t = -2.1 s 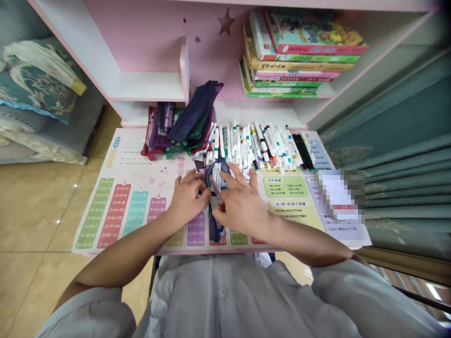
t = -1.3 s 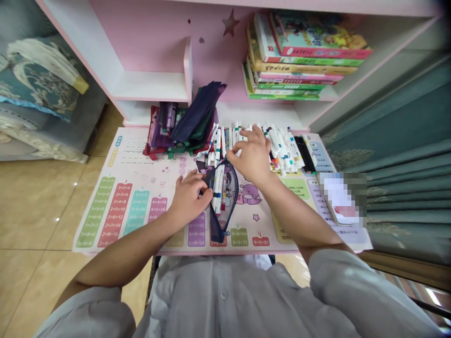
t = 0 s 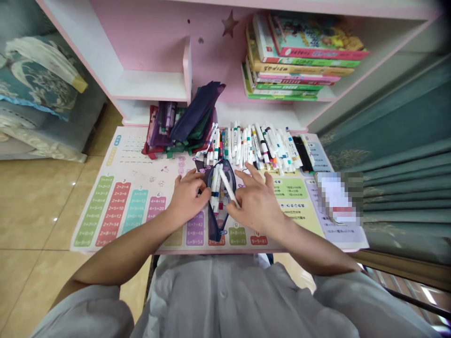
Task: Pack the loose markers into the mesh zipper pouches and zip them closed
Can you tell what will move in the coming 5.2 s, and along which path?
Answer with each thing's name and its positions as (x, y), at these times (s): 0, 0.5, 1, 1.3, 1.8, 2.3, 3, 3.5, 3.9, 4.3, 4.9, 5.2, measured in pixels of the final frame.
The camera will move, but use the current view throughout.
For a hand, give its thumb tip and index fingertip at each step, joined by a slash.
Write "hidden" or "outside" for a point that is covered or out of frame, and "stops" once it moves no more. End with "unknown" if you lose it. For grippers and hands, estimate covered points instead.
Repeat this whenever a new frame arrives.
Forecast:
navy mesh zipper pouch: (219, 201) (216, 201) (221, 199) (220, 199) (219, 199) (216, 201) (217, 198) (208, 201) (210, 197) (221, 181) (230, 182) (232, 185)
white marker: (228, 188) (218, 181) (220, 186) (220, 186) (220, 186) (220, 186) (220, 186) hidden hidden hidden hidden hidden
white marker with green band: hidden hidden hidden hidden (228, 132) (221, 185) (215, 189) hidden hidden hidden hidden hidden
left hand: (206, 189)/(205, 197) (205, 189)/(205, 196) (206, 189)/(205, 197) (206, 190)/(204, 197) (205, 189)/(204, 196) (205, 189)/(204, 195) (202, 188)/(205, 192) (202, 186)/(213, 189) (211, 184)/(212, 186) (191, 187)/(194, 188) (193, 186)/(196, 190) (195, 188)/(196, 191)
right hand: (232, 200)/(234, 207) (219, 193)/(221, 196) (219, 145)/(224, 147) (214, 148)/(221, 141) (222, 136)/(227, 138) (224, 196)/(227, 201) (237, 179)/(231, 180) (231, 190)/(228, 193) (230, 191)/(230, 197) (238, 182)/(239, 187) (193, 191)/(202, 189) (197, 189)/(202, 193)

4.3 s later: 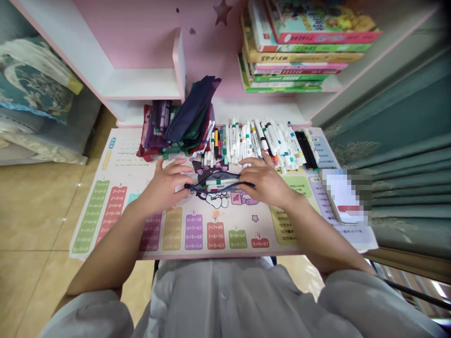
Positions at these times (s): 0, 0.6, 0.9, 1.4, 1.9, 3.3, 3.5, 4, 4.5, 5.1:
navy mesh zipper pouch: (218, 183) (228, 185) (230, 187) (229, 183) (228, 182) (225, 184) (225, 184) (223, 185) stops
left hand: (187, 190)/(190, 191) (189, 189)/(193, 193) (191, 191)/(193, 195) (195, 192)/(194, 195) (196, 194)/(194, 196) (196, 194)/(189, 196) (196, 194)/(190, 195) (194, 192)/(189, 194) stops
right hand: (237, 183)/(239, 188) (189, 196)/(199, 193) (194, 193)/(199, 196) (194, 194)/(199, 195) (197, 184)/(200, 192) (205, 184)/(207, 190) (207, 184)/(208, 190) (209, 184)/(211, 190) (211, 182)/(212, 188) (213, 182)/(215, 188)

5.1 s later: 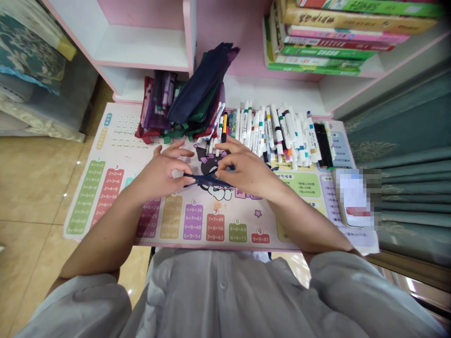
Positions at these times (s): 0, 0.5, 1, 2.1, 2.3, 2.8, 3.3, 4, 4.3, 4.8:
navy mesh zipper pouch: (225, 177) (223, 177) (222, 177) (221, 176) (221, 176) (219, 175) (218, 174) stops
left hand: (194, 179)/(191, 180) (192, 178)/(189, 180) (193, 178)/(189, 180) (188, 176)/(185, 177) (187, 176)/(184, 178) (186, 175)/(182, 177) (186, 174)/(180, 177) (184, 173)/(178, 176) stops
right hand: (218, 172)/(220, 179) (220, 171)/(222, 178) (222, 171)/(224, 179) (229, 169)/(231, 176) (231, 168)/(231, 175) (234, 167)/(236, 176) (236, 166)/(237, 174) (240, 165)/(241, 174) (243, 165)/(244, 173) (244, 164)/(246, 172)

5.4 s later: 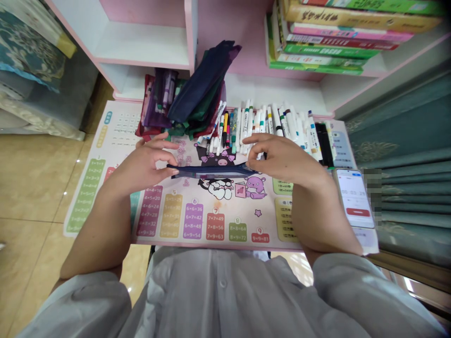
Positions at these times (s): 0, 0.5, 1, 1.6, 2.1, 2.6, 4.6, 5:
navy mesh zipper pouch: (214, 171) (213, 171) (212, 171) (213, 169) (212, 169) (200, 167) (120, 112) (124, 108)
left hand: (181, 169)/(173, 172) (180, 170)/(172, 172) (176, 170)/(171, 172) (174, 169)/(168, 172) (173, 171)/(168, 173) (179, 172)/(179, 172) (119, 104)/(110, 101) (117, 100)/(115, 104)
right hand: (249, 162)/(252, 170) (254, 164)/(257, 170) (257, 162)/(260, 169) (262, 158)/(265, 165) (261, 160)/(266, 165) (233, 163)/(227, 169) (198, 177)/(196, 181) (196, 177)/(194, 181)

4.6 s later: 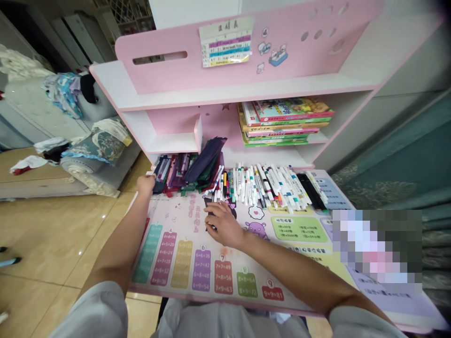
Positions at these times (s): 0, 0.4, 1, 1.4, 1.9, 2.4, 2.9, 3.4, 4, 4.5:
navy mesh zipper pouch: (203, 160) (203, 160) (203, 160) (205, 160) (206, 164) (221, 199) (219, 212) (215, 214) stops
left hand: (157, 172)/(152, 171) (157, 171)/(155, 173) (195, 174)/(188, 176) (195, 169)/(189, 174) (195, 169)/(192, 173) (196, 206)/(188, 210) (197, 211)/(188, 214) (239, 218)/(239, 221) (240, 222)/(237, 224) (238, 217)/(235, 222)
right hand: (207, 222)/(206, 226) (205, 223)/(204, 226) (207, 222)/(206, 224) (207, 221)/(205, 224) (207, 222)/(205, 223) (247, 202)/(259, 182) (245, 217)/(246, 214) (242, 227)/(242, 225) stops

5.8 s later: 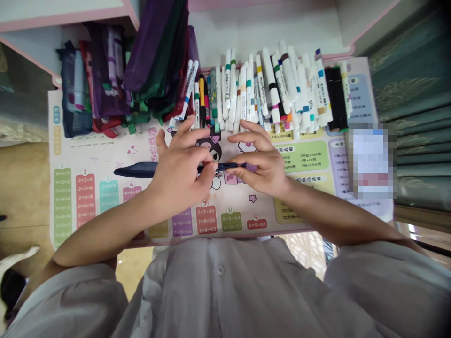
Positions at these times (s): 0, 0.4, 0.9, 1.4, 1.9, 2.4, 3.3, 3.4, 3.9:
navy mesh zipper pouch: (176, 169) (178, 169) (182, 167) (185, 166) (186, 165) (191, 164) stops
left hand: (212, 164)/(205, 173) (208, 162)/(204, 173) (203, 159)/(199, 172) (199, 158)/(196, 171) (196, 157)/(192, 170) (190, 157)/(185, 170) (182, 157)/(177, 170) (182, 156)/(174, 169) (177, 156)/(165, 169)
right hand: (227, 171)/(227, 168) (228, 171)/(229, 167) (230, 168)/(232, 164) (230, 168)/(233, 163) (234, 164)/(237, 161) (235, 163)/(239, 159) stops

